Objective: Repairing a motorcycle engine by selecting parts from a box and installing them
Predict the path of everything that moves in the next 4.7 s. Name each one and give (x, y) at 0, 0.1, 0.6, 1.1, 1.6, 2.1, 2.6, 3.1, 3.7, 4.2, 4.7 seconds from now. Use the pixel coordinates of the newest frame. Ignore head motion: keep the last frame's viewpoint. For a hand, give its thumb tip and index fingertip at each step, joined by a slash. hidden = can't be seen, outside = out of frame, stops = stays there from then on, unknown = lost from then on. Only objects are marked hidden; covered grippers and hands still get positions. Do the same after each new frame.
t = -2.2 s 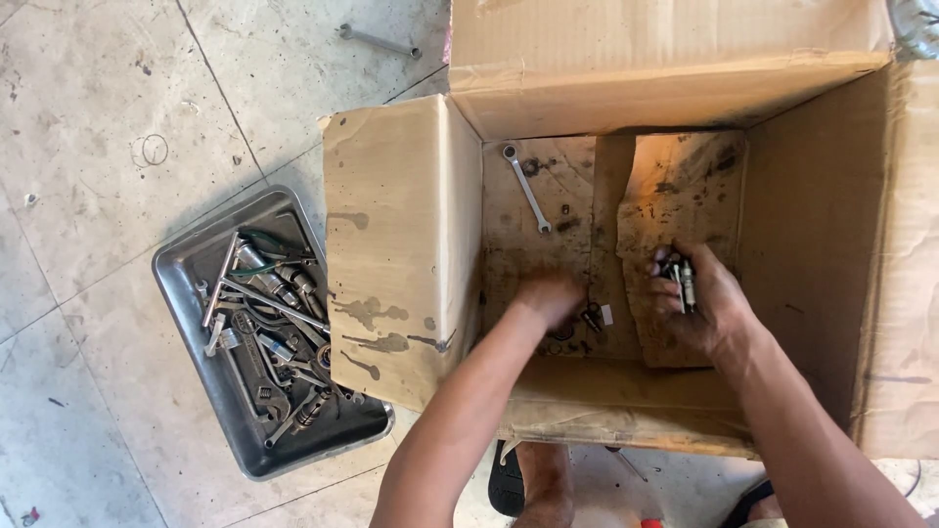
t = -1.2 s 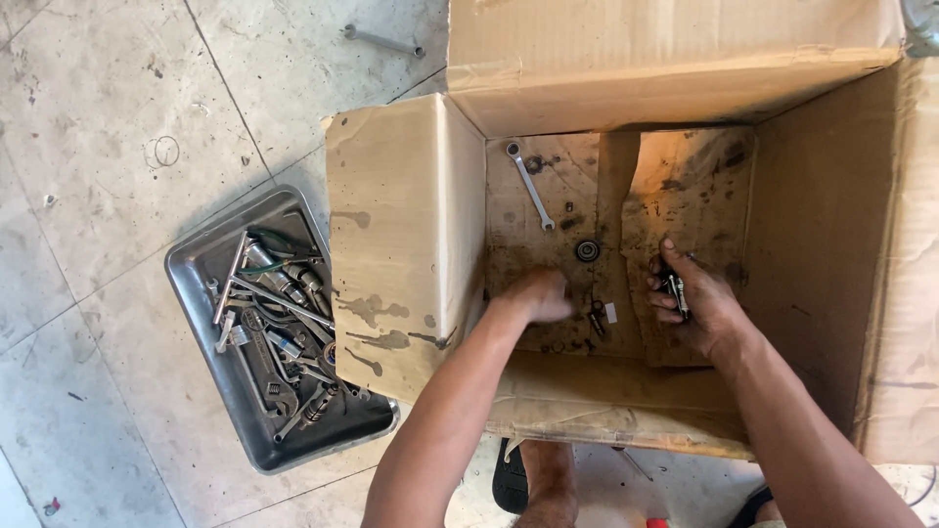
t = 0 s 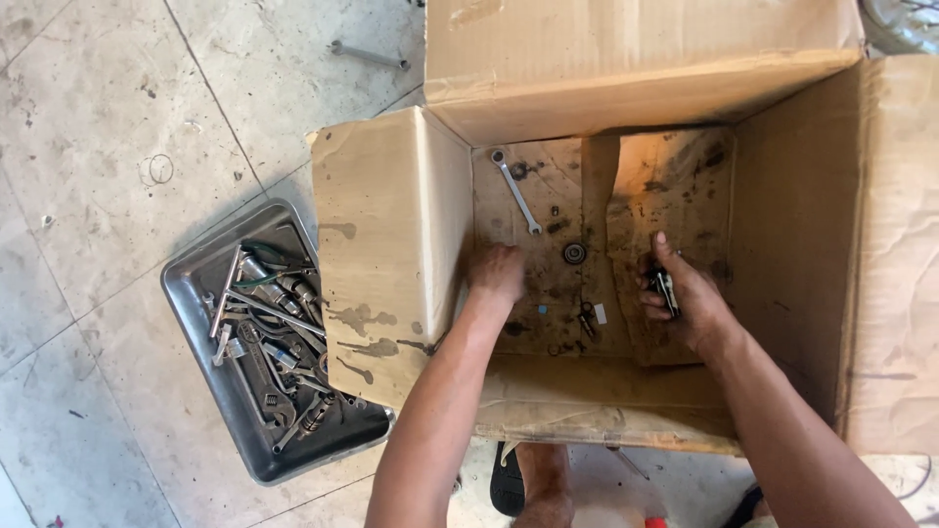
open cardboard box: (609, 249) (609, 249) (609, 249) (609, 249) (609, 249) (609, 249) (609, 249) (609, 249) (609, 249) (582, 249) (574, 233)
bunch of bolts and small metal parts: (662, 289) (664, 287) (671, 292) (884, 383) hidden hidden hidden (673, 278) (910, 454) (828, 440) (807, 435)
left hand: (524, 280)/(522, 278) (504, 284)/(503, 285) (547, 303)/(538, 305) (562, 335)/(558, 333) (579, 273)/(564, 285) (577, 293)/(562, 299) (571, 252)/(559, 244) (555, 230)/(554, 235) (583, 305)/(579, 299) (616, 326)/(620, 327) (629, 334)/(644, 325)
right hand: (664, 231)/(647, 270) (677, 224)/(648, 268) (686, 228)/(654, 274) (879, 318)/(843, 388) (632, 329)/(641, 336) (714, 297)/(712, 302) (687, 283)/(685, 303) (670, 248)/(658, 272) (897, 413)/(877, 453) (835, 399)/(826, 439) (828, 391)/(815, 431)

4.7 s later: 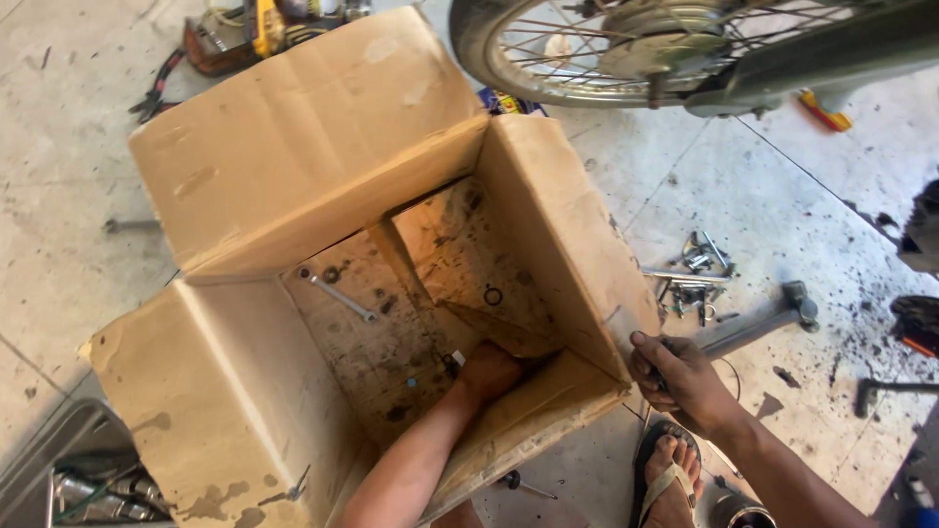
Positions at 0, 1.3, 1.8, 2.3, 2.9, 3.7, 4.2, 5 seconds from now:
open cardboard box: (403, 312) (441, 265) (390, 231) (562, 121) stops
bunch of bolts and small metal parts: (653, 374) (702, 295) (682, 296) stops
left hand: (519, 360)/(528, 346) (708, 334)/(700, 322) (504, 278)/(496, 262) (649, 449)/(683, 449) (854, 320)/(862, 279) (746, 235)/(740, 201) (704, 238)/(704, 220) (740, 212)/(739, 230)
right hand: (640, 334)/(650, 369) (710, 301)/(716, 291) (757, 353)/(767, 330) (782, 438)/(780, 415) (833, 358)/(826, 345) (696, 295)/(698, 288) (670, 261)/(687, 266) (738, 264)/(739, 266)

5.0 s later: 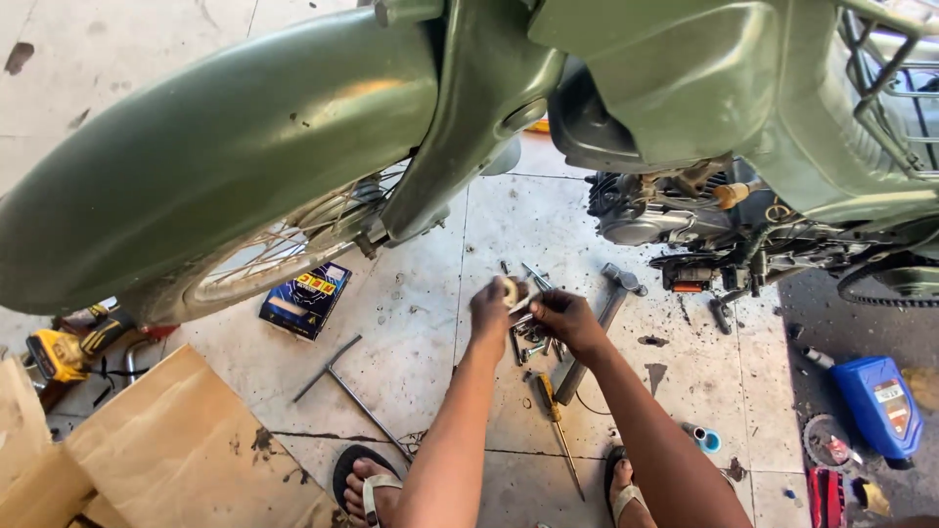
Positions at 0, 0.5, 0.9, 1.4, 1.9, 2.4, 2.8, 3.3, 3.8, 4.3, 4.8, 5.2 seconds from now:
small green gasket: hidden (540, 348) (559, 293) (614, 309) (612, 274) (629, 267) (647, 275) (627, 263) (645, 253) (636, 228) (641, 211) (642, 217)
cream-colored spacer: (508, 290) (496, 292) (549, 294) (608, 314) (603, 281) (623, 274) (630, 278) hidden hidden hidden hidden hidden
left hand: (497, 277)/(514, 283) (499, 285)/(505, 281) (561, 306)/(566, 302) (597, 297)/(608, 297) (591, 259)/(607, 269) (609, 257)/(621, 243) (635, 265)/(630, 233) (611, 251)/(607, 237) (606, 206)/(599, 196) (627, 221)/(615, 199) stops
right hand: (524, 315)/(535, 307) (549, 362)/(548, 337) (574, 298)/(573, 279) (622, 318)/(632, 300) (633, 307)/(636, 290) (639, 321)/(643, 298) (654, 311)/(660, 299) (635, 292)/(642, 280) (647, 281)/(654, 271) (638, 251)/(642, 245) (638, 236)/(640, 233) (637, 231)/(643, 231)

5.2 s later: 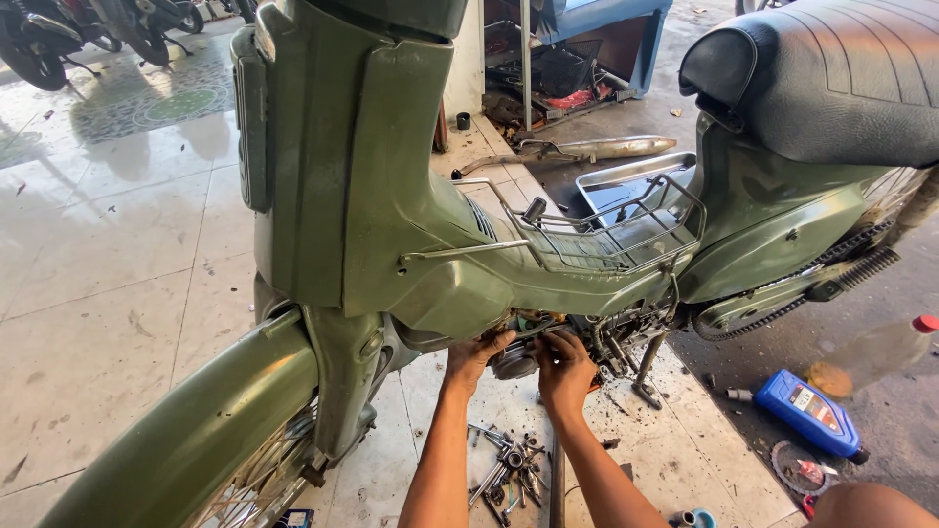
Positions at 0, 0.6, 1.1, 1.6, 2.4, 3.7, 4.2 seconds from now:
left hand: (513, 336)/(504, 326) (516, 336)/(507, 329) (512, 339)/(500, 323) (519, 342)/(513, 321) (532, 342)/(511, 308) (525, 327)/(511, 298) (523, 325)/(513, 299)
right hand: (533, 340)/(538, 338) (539, 340)/(562, 330) (539, 342)/(560, 329) (542, 338)/(559, 329) (536, 329)/(571, 326) (533, 465)/(526, 446) (533, 480)/(527, 462)

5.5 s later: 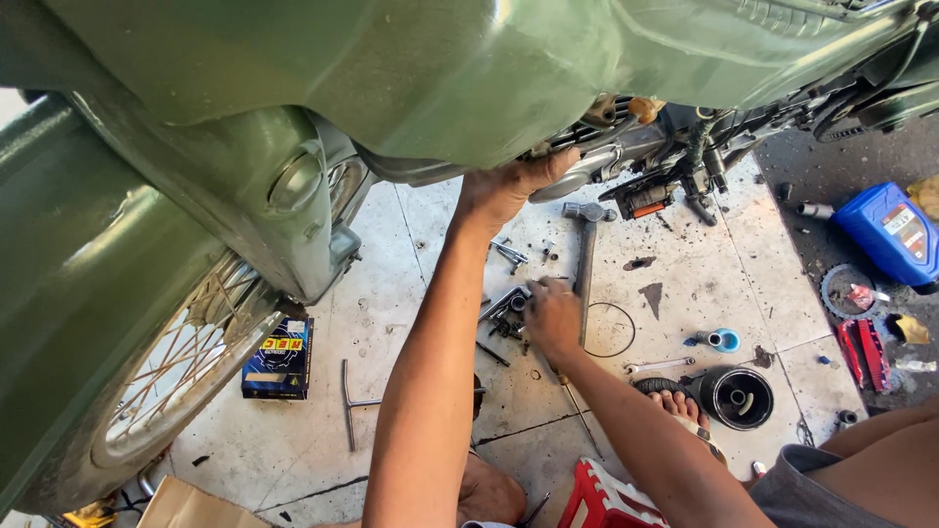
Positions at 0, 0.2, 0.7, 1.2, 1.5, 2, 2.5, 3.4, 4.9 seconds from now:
left hand: (569, 159)/(560, 124) (567, 165)/(559, 128) (569, 168)/(557, 124) (571, 163)/(563, 129) (568, 165)/(553, 129) (562, 173)/(550, 132) (570, 189)/(559, 151) (558, 183)/(551, 156) (569, 166)/(546, 134)
right hand: (526, 304)/(531, 282) (549, 287)/(547, 277) (546, 290)/(546, 277) (502, 326)/(497, 307) (555, 303)/(550, 294) (496, 283)/(492, 274) (490, 261)/(489, 254) (597, 143)/(600, 135) (618, 315)/(593, 269)

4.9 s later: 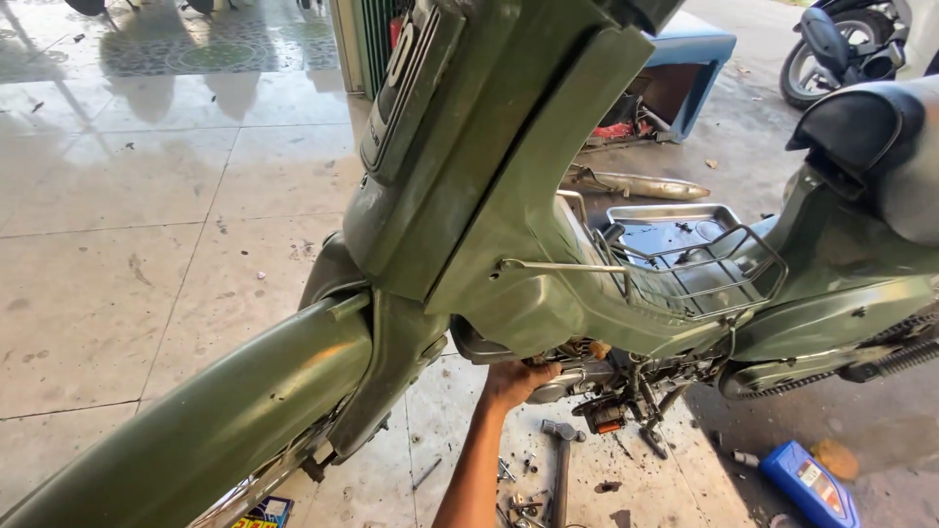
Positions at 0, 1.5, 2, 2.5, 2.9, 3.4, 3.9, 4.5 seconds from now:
left hand: (565, 370)/(548, 347) (533, 342)/(547, 324) unknown
right hand: (608, 478)/(588, 439) (597, 365)/(598, 362) (612, 347)/(606, 347) (597, 335)/(594, 334) (584, 338)/(578, 322) (581, 332)/(586, 325) (577, 340)/(578, 326) (588, 339)/(581, 321)

